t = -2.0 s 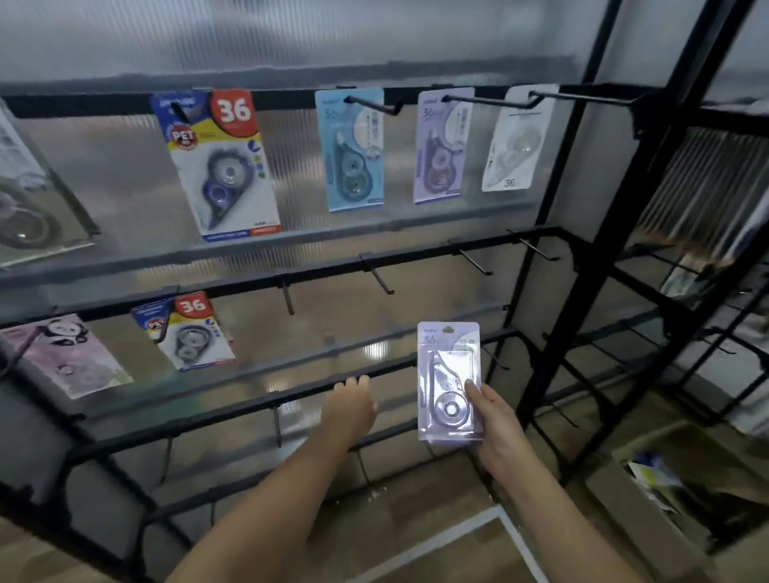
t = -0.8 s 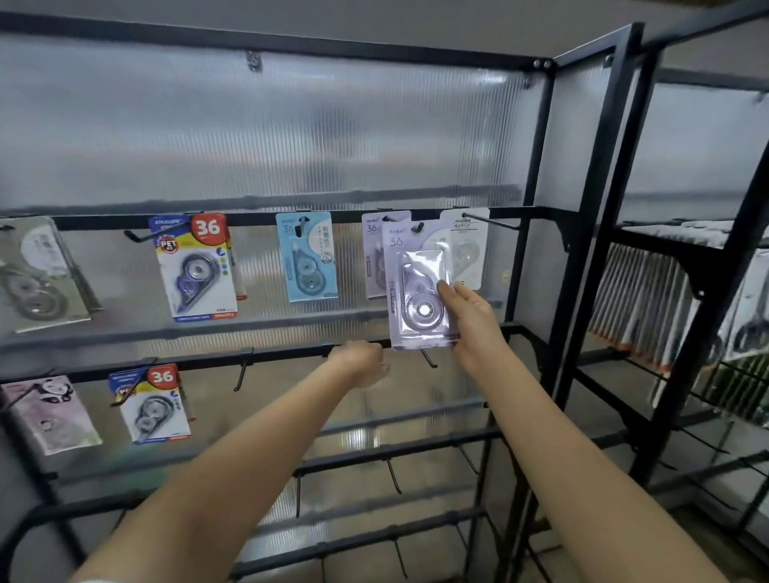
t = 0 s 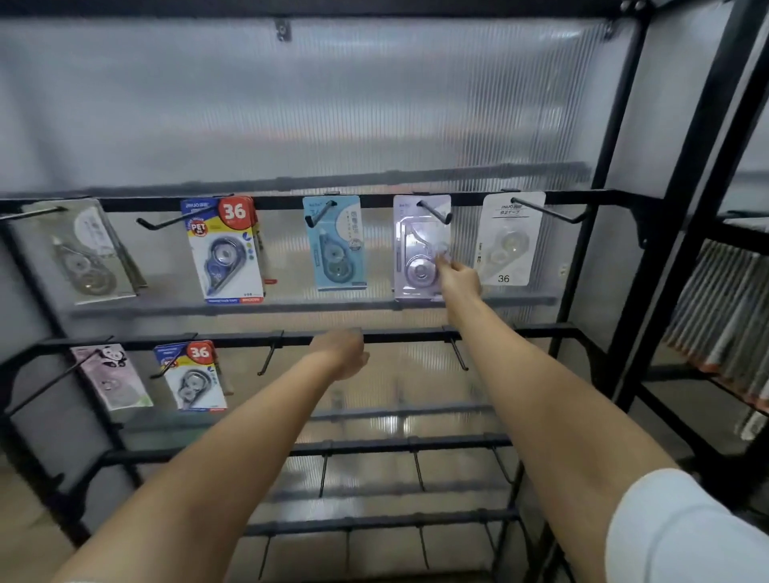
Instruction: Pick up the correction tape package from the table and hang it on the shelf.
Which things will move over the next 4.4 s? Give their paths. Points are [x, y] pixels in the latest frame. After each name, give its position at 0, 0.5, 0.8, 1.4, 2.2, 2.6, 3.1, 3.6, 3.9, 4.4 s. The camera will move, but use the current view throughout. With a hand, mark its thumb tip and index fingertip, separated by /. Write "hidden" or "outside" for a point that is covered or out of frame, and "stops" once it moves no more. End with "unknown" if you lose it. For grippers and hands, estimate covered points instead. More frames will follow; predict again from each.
left hand: [369, 348]/[357, 353] [323, 378]/[309, 362] [137, 453]/[120, 429] unknown
right hand: [438, 254]/[435, 264] [360, 372]/[365, 348] [212, 425]/[213, 389] unknown

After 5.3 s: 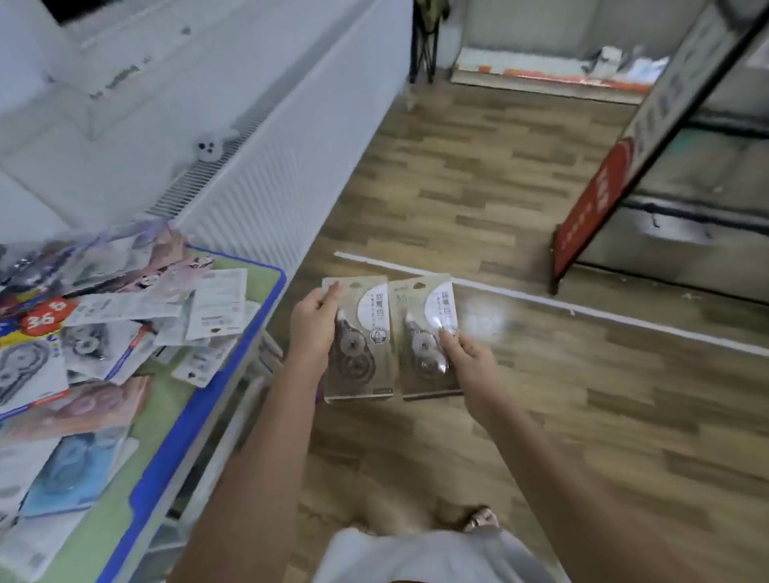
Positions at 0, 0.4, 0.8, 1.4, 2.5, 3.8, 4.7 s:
beige correction tape package: [357, 338] [602, 297] outside outside outside outside outside
beige correction tape package: [427, 337] [692, 322] outside outside outside outside outside
left hand: [343, 278]/[351, 300] [620, 232]/[602, 247] outside outside outside outside outside
right hand: [437, 334]/[426, 344] [706, 324]/[691, 328] outside outside outside outside outside

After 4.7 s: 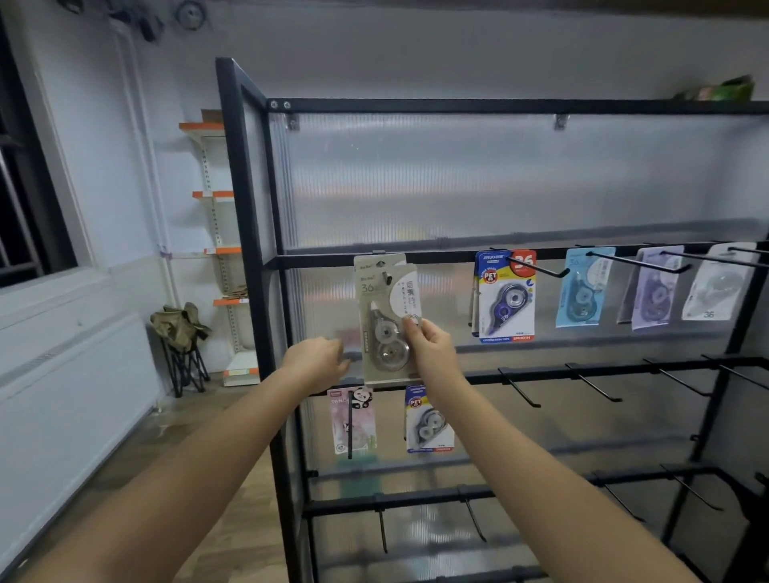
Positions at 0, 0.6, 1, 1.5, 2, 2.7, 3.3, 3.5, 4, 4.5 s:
beige correction tape package: [392, 323] [383, 307] stops
left hand: [350, 352]/[338, 351] [353, 358]/[349, 354] [361, 375]/[352, 372] [331, 455]/[308, 430] outside unknown
right hand: [404, 318]/[391, 327] [402, 309]/[400, 321] [423, 401]/[433, 383] [347, 451]/[347, 409] outside unknown

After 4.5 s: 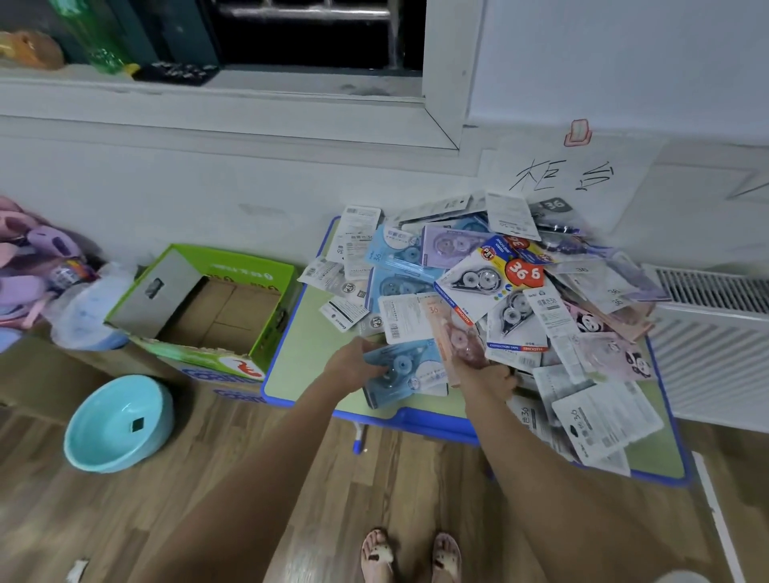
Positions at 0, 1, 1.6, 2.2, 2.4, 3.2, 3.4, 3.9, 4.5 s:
blue correction tape package: [405, 371] [379, 349] [600, 443] hidden hidden hidden hidden hidden hidden
pink correction tape package: [457, 339] [463, 365] outside hidden hidden hidden hidden hidden hidden
left hand: [387, 369]/[372, 352] [372, 388]/[374, 354] [570, 423]/[580, 420] unknown
right hand: [451, 357]/[500, 372] [460, 404]/[455, 387] outside unknown

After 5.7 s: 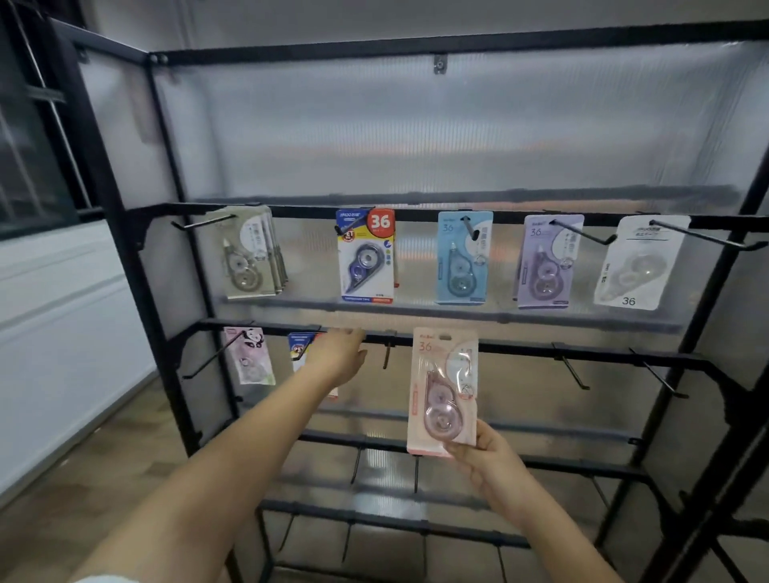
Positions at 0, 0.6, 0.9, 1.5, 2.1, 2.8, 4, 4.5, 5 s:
pink correction tape package: [442, 392] [384, 408] [380, 406] [392, 376] [387, 372] stops
left hand: [365, 345]/[362, 332] [346, 397]/[346, 388] [339, 412]/[339, 407] [334, 430]/[334, 427] [285, 489]/[280, 472] outside unknown
right hand: [445, 452]/[438, 425] [379, 450]/[382, 425] [380, 448]/[378, 424] [387, 417]/[391, 409] [329, 491]/[324, 462] outside unknown

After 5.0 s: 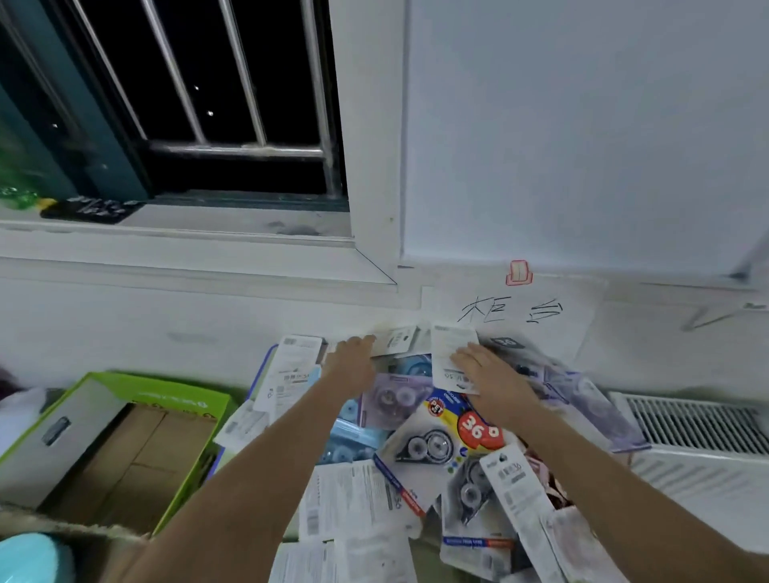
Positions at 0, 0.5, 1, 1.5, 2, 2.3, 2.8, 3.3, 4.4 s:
blue correction tape package: [392, 341] [395, 342] [351, 312] [328, 350] [410, 431] outside hidden hidden hidden
purple correction tape package: [454, 357] [457, 344] [467, 306] [464, 333] [474, 543] outside hidden hidden hidden
left hand: [364, 364]/[371, 335] [361, 352]/[381, 332] [342, 306]/[350, 302] [312, 331]/[331, 331] [400, 385]/[412, 407] [552, 549]/[551, 547] unknown
right hand: [464, 386]/[451, 347] [457, 371]/[449, 341] [482, 317]/[478, 294] [482, 327]/[478, 316] [499, 553]/[507, 559] outside unknown

